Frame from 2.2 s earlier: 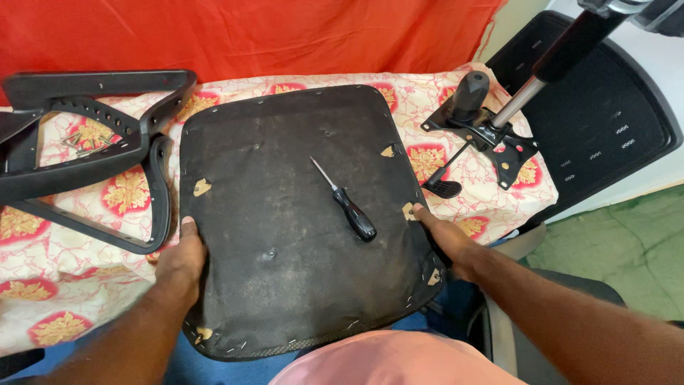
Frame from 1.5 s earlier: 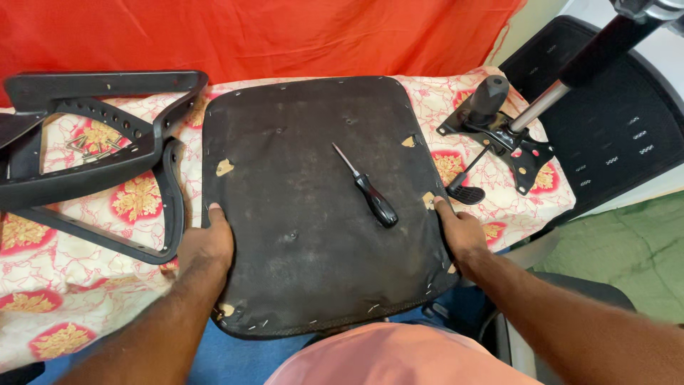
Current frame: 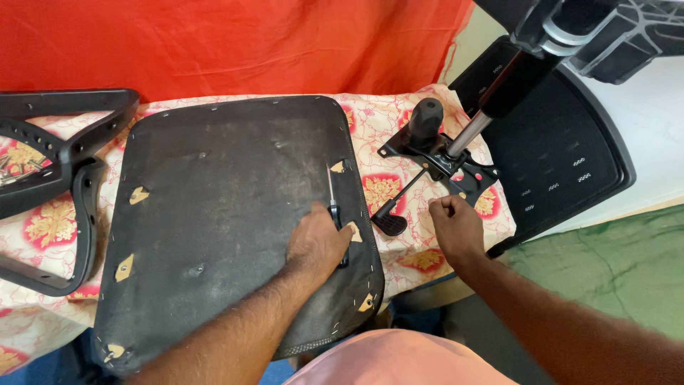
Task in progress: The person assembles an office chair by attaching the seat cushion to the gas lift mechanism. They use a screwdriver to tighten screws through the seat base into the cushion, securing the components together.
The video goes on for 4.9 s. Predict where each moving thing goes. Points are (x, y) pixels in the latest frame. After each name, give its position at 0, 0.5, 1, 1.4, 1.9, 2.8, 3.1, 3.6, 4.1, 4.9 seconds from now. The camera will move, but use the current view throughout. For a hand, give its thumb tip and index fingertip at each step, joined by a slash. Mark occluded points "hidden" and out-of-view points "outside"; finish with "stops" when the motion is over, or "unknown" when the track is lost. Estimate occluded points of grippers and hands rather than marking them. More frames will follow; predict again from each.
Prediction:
black-handled screwdriver: (336, 217) (323, 217) (311, 216) stops
gas lift mechanism with mounting plate and chair base: (450, 153) (450, 153) (443, 164) (448, 166) (411, 163) (244, 193) (234, 190) (233, 201) (251, 191) (236, 191)
left hand: (351, 229)/(322, 218) (379, 202)/(362, 180) (389, 242)/(381, 214) (401, 241)/(382, 202) (271, 185)/(263, 170) (51, 205)/(50, 212) (51, 200)/(49, 203) (9, 218)/(32, 237) (149, 290)/(145, 252) (156, 282)/(148, 253)
right hand: (433, 203)/(436, 212) (464, 152)/(484, 146) (473, 107)/(491, 97) (474, 95)/(499, 72) (411, 66)/(436, 36) (102, 116)/(102, 76) (89, 130)/(91, 89) (128, 177)/(148, 154) (267, 261)/(256, 237) (256, 265)/(255, 242)

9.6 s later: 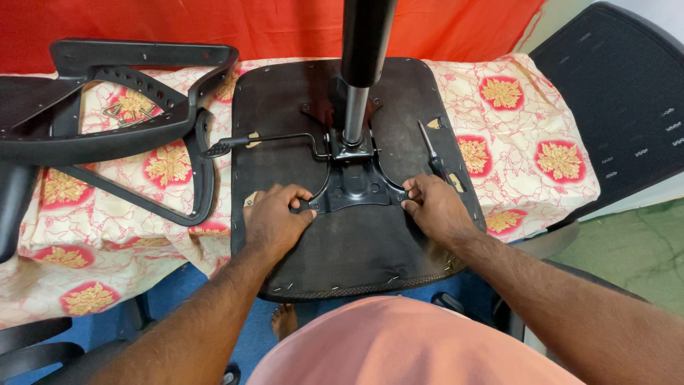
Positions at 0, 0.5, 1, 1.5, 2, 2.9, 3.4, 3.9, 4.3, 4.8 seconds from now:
left hand: (316, 218)/(310, 200) (315, 219)/(308, 201) (315, 218)/(308, 200) (311, 217)/(307, 199) (300, 220)/(298, 199) (164, 197)/(161, 182) (69, 108)/(66, 93) (69, 100)/(81, 93) (70, 117)/(98, 110) (95, 134)/(108, 129)
right hand: (404, 204)/(410, 190) (404, 205)/(409, 190) (404, 205)/(408, 189) (403, 203)/(404, 186) (380, 214)/(402, 180) (200, 208)/(198, 182) (101, 118)/(106, 95) (101, 104)/(113, 89) (109, 102)/(113, 90) (132, 121)/(133, 110)

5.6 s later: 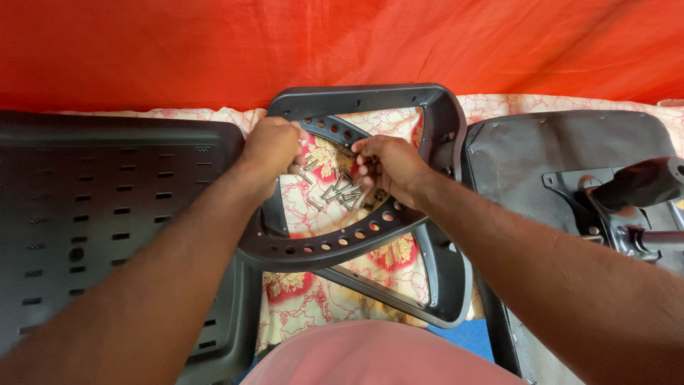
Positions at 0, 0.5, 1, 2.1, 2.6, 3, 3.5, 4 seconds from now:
metal screw: hidden hidden hidden hidden (399, 145) (415, 151) (433, 164) (430, 168)
metal screw: hidden hidden hidden hidden (405, 153) (419, 156) (436, 172) (431, 175)
metal screw: hidden hidden hidden hidden (402, 159) (416, 163) (433, 180) (431, 181)
left hand: (295, 132)/(304, 138) (315, 186)/(307, 184) (320, 183)/(306, 168) (328, 164)/(333, 170) (331, 173)/(336, 170) (357, 187)/(352, 189) (379, 194)/(366, 186) (369, 156)/(365, 165)
right hand: (363, 149)/(356, 151) (344, 189)/(345, 177) (340, 209)/(339, 196) (345, 179)/(355, 163) (402, 131)/(392, 135) (433, 123)/(404, 134) (458, 138)/(422, 149) (450, 140)/(419, 151)

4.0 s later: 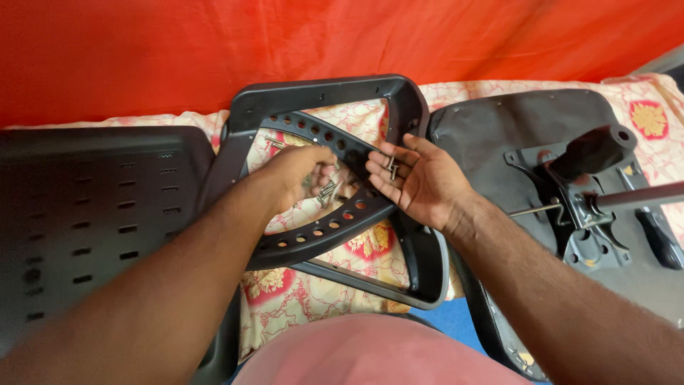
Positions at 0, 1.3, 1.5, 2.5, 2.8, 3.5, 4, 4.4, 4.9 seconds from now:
metal screw: (391, 163) hidden hidden (567, 261) (590, 270) (575, 275) stops
metal screw: (392, 169) hidden hidden hidden hidden (657, 283) (644, 283) (638, 289) (621, 263)
metal washer: hidden (389, 192) (430, 218) (536, 252) (551, 255) (576, 251) hidden hidden hidden
left hand: (334, 155)/(331, 164) (408, 185)/(421, 179) (460, 218)/(469, 212) (596, 267)/(589, 256) (621, 267)/(609, 272) (645, 274)/(634, 267) (660, 288)/(649, 284) (651, 296)/(637, 287) (614, 274)/(604, 262)
right hand: (407, 135)/(380, 147) (515, 195)/(507, 200) (554, 242)/(545, 245) (610, 287)/(588, 271) (626, 290)/(612, 283) (655, 287)/(642, 282) (639, 286)/(625, 285) (635, 289)/(640, 304) (622, 264)/(623, 268)

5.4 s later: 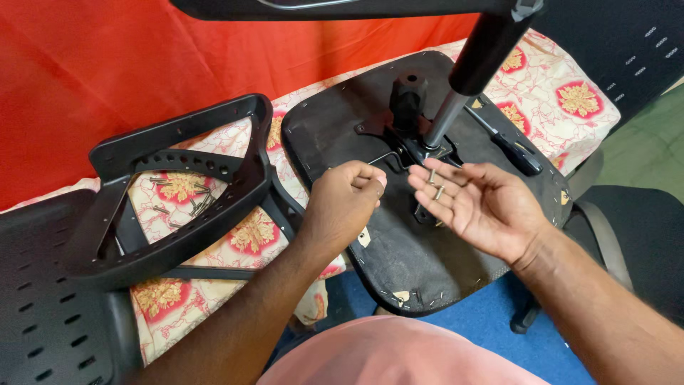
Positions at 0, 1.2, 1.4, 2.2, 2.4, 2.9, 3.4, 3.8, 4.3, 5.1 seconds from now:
metal screw: (432, 175) hidden hidden hidden hidden hidden (224, 165) (303, 158) (388, 158) (467, 202)
metal washer: hidden hidden hidden hidden hidden hidden (217, 165) (295, 153) (382, 158) (466, 204)
left hand: (381, 183)/(382, 185) (216, 217)/(225, 210) (210, 211)/(223, 208) (221, 209)/(210, 209) (208, 210)/(211, 214) (196, 208)/(202, 211) (203, 163)/(217, 165) (284, 151)/(295, 152) (376, 163)/(379, 160) (353, 189)/(362, 188)
right hand: (463, 165)/(428, 163) (256, 205)/(249, 210) (255, 202)/(249, 207) (219, 193)/(217, 196) (220, 192)/(220, 197) (226, 198)/(215, 199) (235, 164)/(228, 163) (318, 164)/(314, 158) (392, 167)/(390, 152) (469, 211)/(475, 202)

